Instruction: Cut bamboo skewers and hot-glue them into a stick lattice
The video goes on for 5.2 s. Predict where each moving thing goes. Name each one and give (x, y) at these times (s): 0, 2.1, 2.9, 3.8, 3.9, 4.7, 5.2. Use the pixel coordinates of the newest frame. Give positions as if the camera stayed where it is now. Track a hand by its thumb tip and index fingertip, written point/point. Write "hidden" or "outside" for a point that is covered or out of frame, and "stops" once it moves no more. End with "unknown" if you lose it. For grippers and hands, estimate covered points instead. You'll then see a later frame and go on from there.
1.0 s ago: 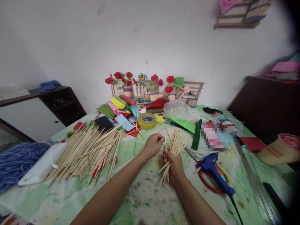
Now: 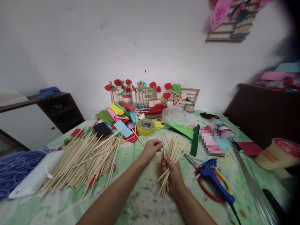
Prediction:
bundle of bamboo skewers: (169, 164) (171, 174) (171, 174) (171, 174) (171, 174) (163, 169) (165, 172)

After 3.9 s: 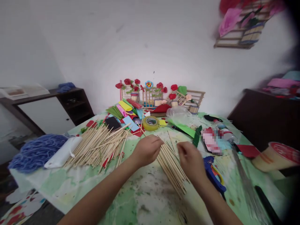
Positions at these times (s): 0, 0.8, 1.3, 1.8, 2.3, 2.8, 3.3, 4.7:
bundle of bamboo skewers: (172, 167) (164, 162) (166, 164) (167, 166) (165, 164) (164, 160) (165, 159) (167, 154)
left hand: (157, 148)/(162, 146) (155, 153)/(158, 153) (157, 153)/(158, 153) (162, 163)/(163, 161) (155, 152)/(156, 152) (155, 153)/(157, 151) (154, 153)/(157, 151) (180, 157)/(176, 148)
right hand: (175, 151)/(174, 152) (170, 161)/(168, 163) (174, 160)/(173, 163) (173, 159)/(174, 163) (171, 162)/(172, 165) (166, 167)/(170, 165) (174, 169)/(171, 166) (165, 165)/(163, 155)

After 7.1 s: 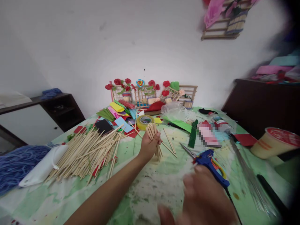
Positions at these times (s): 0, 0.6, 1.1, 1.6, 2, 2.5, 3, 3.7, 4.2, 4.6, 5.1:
bundle of bamboo skewers: (154, 140) (146, 144) (146, 156) (151, 156) (152, 156) (152, 156) (152, 156) (152, 155) (152, 156) (165, 162) (165, 162)
left hand: (161, 132)/(158, 133) (156, 140)/(153, 141) (158, 145)/(157, 150) (158, 149)/(158, 148) (161, 151)/(161, 151) (160, 149)/(160, 150) (159, 150)/(158, 148) (157, 151)/(155, 147) (155, 152)/(156, 148) (156, 148)/(157, 146) (155, 150)/(156, 145)

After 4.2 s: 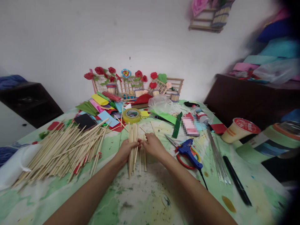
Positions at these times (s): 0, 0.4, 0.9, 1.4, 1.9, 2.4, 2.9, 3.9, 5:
bundle of bamboo skewers: (134, 149) (144, 152) stops
blue hot glue gun: (188, 151) (184, 149) (189, 150) (209, 151) (206, 152) (201, 160) stops
scissors with red and yellow handles: (177, 148) (177, 148) (177, 148) (177, 148) (177, 148) (179, 149) (175, 145) (171, 147) (163, 152)
single bamboo skewer: hidden hidden hidden hidden hidden hidden hidden (144, 161) (139, 167)
left hand: (140, 144)/(141, 141) (141, 140)/(143, 138) (140, 143)/(142, 137) (140, 143)/(143, 137) (140, 144)/(143, 138) (139, 139)/(137, 134) (139, 139)/(140, 136) (151, 151)/(152, 149) (149, 149)/(151, 153)
right hand: (143, 141)/(144, 139) (178, 155)/(182, 151) (195, 157)/(194, 154) (217, 163)/(209, 159) (215, 161)/(212, 154) (196, 156)/(194, 151) (180, 151)/(182, 150) (170, 153)/(171, 143) (165, 162)/(165, 148)

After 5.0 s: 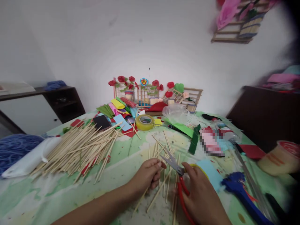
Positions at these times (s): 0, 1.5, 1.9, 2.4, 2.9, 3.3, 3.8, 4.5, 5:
scissors with red and yellow handles: (180, 171) (182, 175) (186, 173) (190, 170) (185, 175) (190, 170) (185, 173) (211, 160) (184, 175)
single bamboo skewer: (151, 184) (160, 188) (162, 187) (161, 191) (159, 186) (161, 196) (158, 198) (156, 195) (157, 189)
left hand: (164, 164)/(166, 169) (171, 171)/(169, 176) (171, 170)/(169, 174) (169, 169)/(169, 176) (167, 167)/(167, 172) (171, 174)/(171, 180) (167, 170)/(167, 175) (168, 170)/(167, 175) (166, 166)/(165, 172)
right hand: (182, 185)/(183, 166) (180, 186)/(183, 167) (183, 183)/(188, 165) (185, 179)/(192, 161) (181, 184)/(187, 166) (185, 179)/(193, 162) (183, 182)/(188, 164) (201, 167)/(213, 156) (181, 185)/(186, 165)

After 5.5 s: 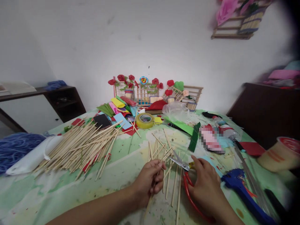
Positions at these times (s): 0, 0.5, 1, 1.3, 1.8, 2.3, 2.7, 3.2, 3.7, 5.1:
single bamboo skewer: (154, 186) (165, 200) (154, 205) (160, 202) (164, 198) (154, 197) (163, 196) (165, 193) (168, 206) (166, 202)
left hand: (164, 163)/(163, 168) (177, 186)/(176, 193) (172, 179)/(173, 187) (173, 180)/(172, 188) (178, 186)/(173, 193) (171, 176)/(171, 180) (174, 182)/(174, 186) (177, 186)/(175, 197) (177, 186)/(173, 192) (178, 187)/(176, 191)
right hand: (188, 176)/(192, 157) (181, 176)/(181, 188) (194, 168)/(191, 171) (178, 182)/(174, 184) (179, 183)/(177, 190) (178, 196)/(177, 206) (185, 176)/(182, 180) (181, 177)/(180, 188) (178, 180)/(179, 193) (178, 179)/(174, 186)

